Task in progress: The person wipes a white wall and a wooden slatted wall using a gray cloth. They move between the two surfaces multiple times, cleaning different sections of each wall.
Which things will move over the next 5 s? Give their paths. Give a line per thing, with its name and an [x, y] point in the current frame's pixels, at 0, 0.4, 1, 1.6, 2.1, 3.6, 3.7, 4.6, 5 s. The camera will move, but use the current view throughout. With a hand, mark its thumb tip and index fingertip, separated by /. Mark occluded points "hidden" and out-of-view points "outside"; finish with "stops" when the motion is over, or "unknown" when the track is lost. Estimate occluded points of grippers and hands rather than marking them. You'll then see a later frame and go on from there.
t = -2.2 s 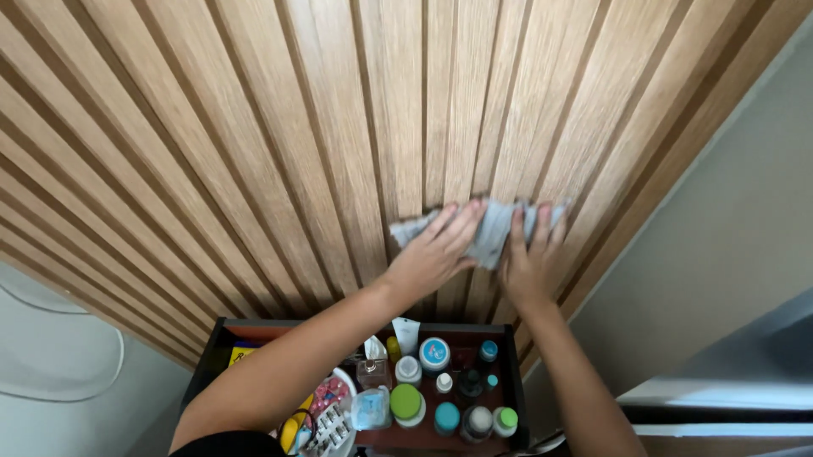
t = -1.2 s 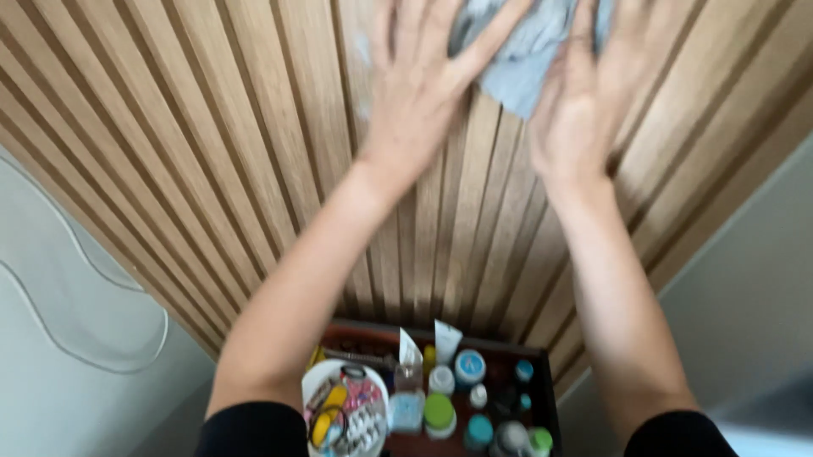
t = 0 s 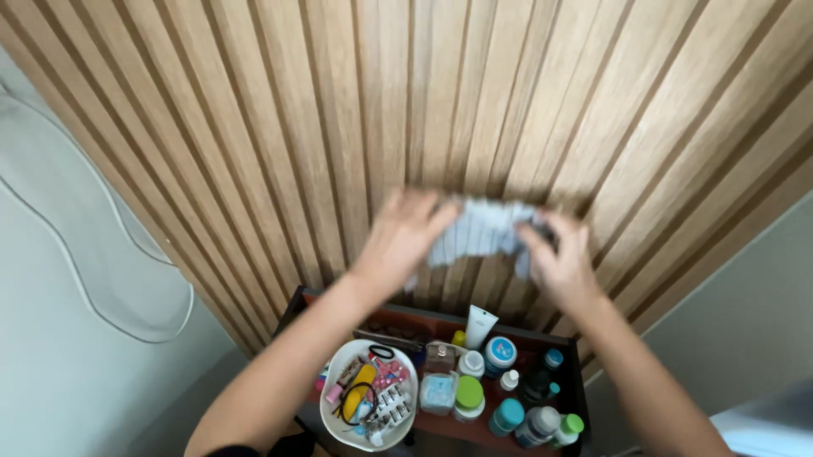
gray cloth: [479, 231] [471, 50] [451, 243] [413, 31] [418, 219] [370, 258] [368, 256] [298, 182] [335, 283]
left hand: [434, 216]/[460, 203] [470, 54]/outside [441, 254]/[448, 227] [411, 58]/outside [411, 226]/[417, 198] [370, 266]/[369, 240] [366, 265]/[368, 241] [302, 191]/[276, 154] [326, 288]/[325, 261]
right hand: [528, 229]/[520, 218] [468, 71]/[524, 12] [464, 265]/[459, 236] [420, 71]/[433, 8] [426, 242]/[421, 207] [386, 272]/[375, 243] [390, 272]/[378, 247] [313, 229]/[298, 172] [360, 299]/[340, 281]

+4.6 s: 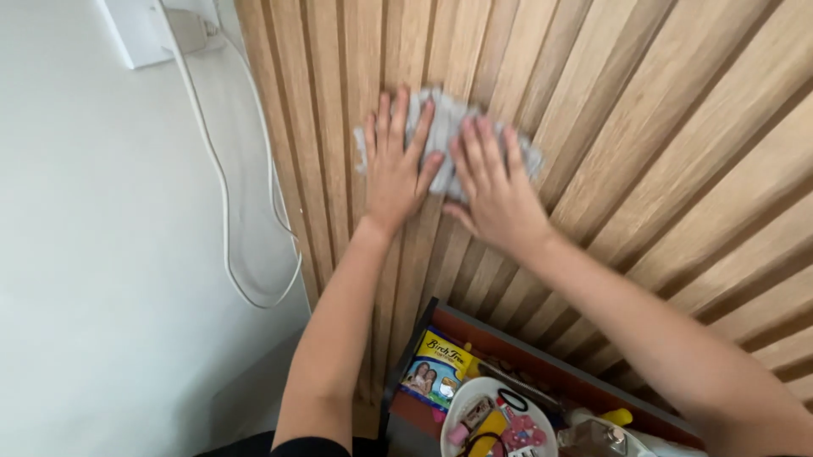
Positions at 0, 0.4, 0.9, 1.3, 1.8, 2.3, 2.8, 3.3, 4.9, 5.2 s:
gray cloth: [445, 142] [436, 262] [400, 15] [385, 161] [414, 281] [480, 423] outside outside outside outside
left hand: [445, 154]/[431, 104] [418, 263]/[429, 235] [360, 31]/outside [374, 173]/[363, 137] [397, 283]/[398, 256] [523, 356]/[533, 331] outside [672, 384]/[729, 359] outside outside
right hand: [440, 199]/[452, 130] [464, 289]/[449, 264] [418, 75]/[426, 4] [393, 203]/[385, 153] [443, 265]/[436, 266] [535, 394]/[526, 315] outside outside outside outside

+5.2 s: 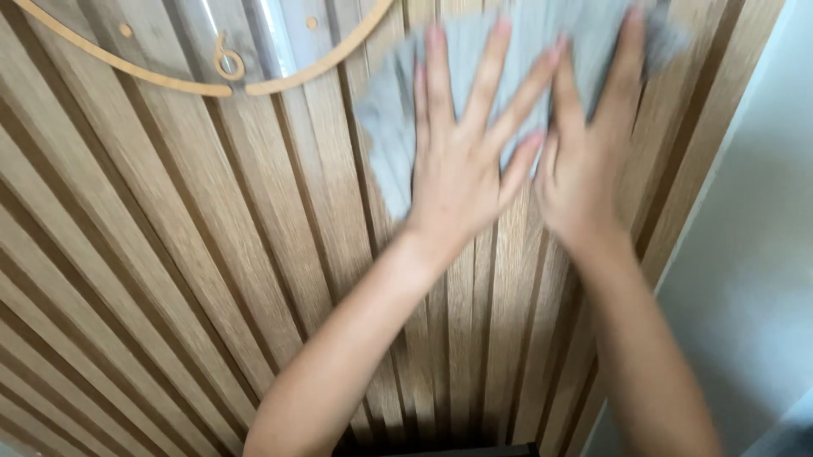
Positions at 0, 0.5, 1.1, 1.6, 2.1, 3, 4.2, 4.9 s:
gray cloth: [514, 83] [501, 248] outside [566, 265] [403, 82] [417, 296] [362, 320] [269, 193]
left hand: [544, 120]/[551, 57] [521, 261]/[515, 199] outside [576, 284]/[606, 239] [402, 99]/[395, 24] [394, 309]/[419, 280] [336, 331]/[329, 299] [266, 209]/[213, 153]
right hand: [556, 77]/[553, 34] [558, 258]/[544, 223] outside [612, 288]/[631, 251] [453, 97]/[465, 23] [447, 294]/[458, 263] [392, 315]/[373, 290] [267, 213]/[289, 149]

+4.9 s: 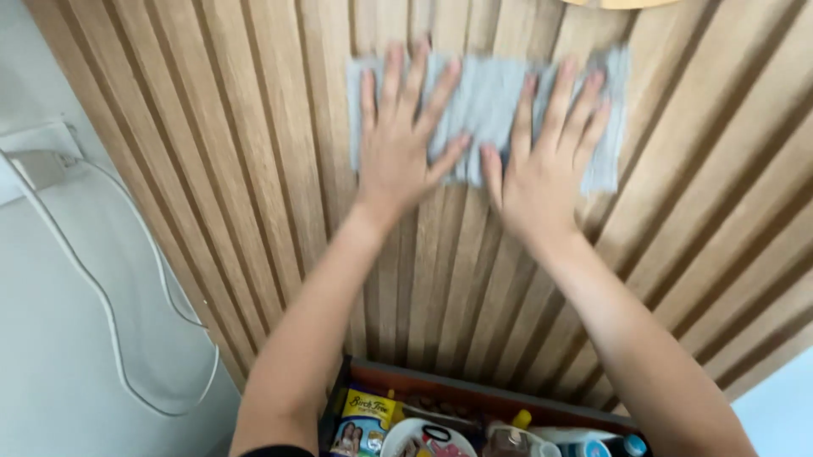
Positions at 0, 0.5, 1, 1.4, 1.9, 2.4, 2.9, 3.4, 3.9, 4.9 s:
gray cloth: [488, 118] [471, 280] [351, 24] [381, 198] [365, 264] [290, 25] [329, 258] [199, 102] [240, 203] outside
left hand: [474, 133]/[455, 71] [456, 288]/[448, 252] unknown
right hand: [480, 136]/[529, 78] [486, 294]/[505, 253] [357, 43]/outside [388, 235]/[382, 187] [396, 291]/[383, 257] [288, 62]/outside [364, 284]/[339, 246] [263, 131]/[224, 86] [262, 242]/[225, 196] outside/[580, 453]

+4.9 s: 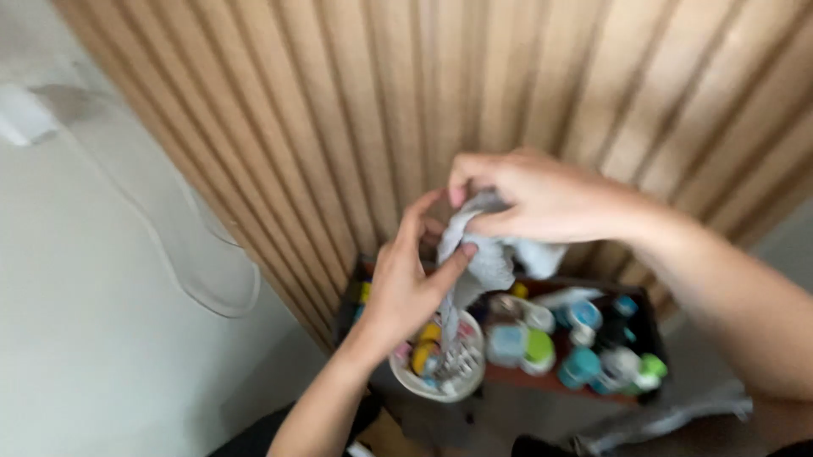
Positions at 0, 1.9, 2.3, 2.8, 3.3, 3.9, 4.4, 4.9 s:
gray cloth: [483, 251] outside [693, 119] [663, 167] outside [594, 209] [529, 110] [481, 46]
left hand: [473, 251]/[447, 193] outside [691, 146]/[717, 93] [645, 190]/[654, 135] outside [588, 234]/[601, 195] [486, 123]/[490, 76] [483, 64]/[468, 9]
right hand: [487, 226]/[463, 199] outside [695, 138]/[777, 102] [699, 174]/[710, 174] unknown

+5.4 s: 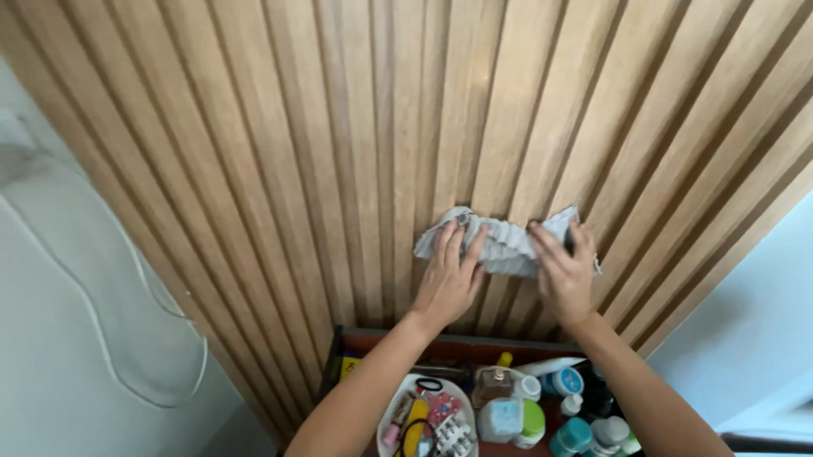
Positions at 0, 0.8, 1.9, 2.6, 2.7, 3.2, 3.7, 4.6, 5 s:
gray cloth: [503, 245] [428, 145] [346, 68] [392, 298] [401, 312] [306, 42] [294, 196] [389, 332] [515, 441]
left hand: [482, 265]/[486, 228] [434, 159]/[404, 113] [344, 57]/[293, 23] [396, 319]/[376, 288] [401, 327]/[371, 296] [293, 60]/[200, 27] [303, 211]/[234, 190] [417, 346]/[358, 317] [486, 450]/[470, 404]
right hand: [535, 251]/[530, 230] [452, 152]/[445, 125] [360, 74]/[345, 37] [413, 328]/[390, 306] [431, 328]/[406, 311] [350, 82]/[322, 18] [313, 257]/[296, 183] [400, 315]/[392, 313] [503, 367]/[481, 340]

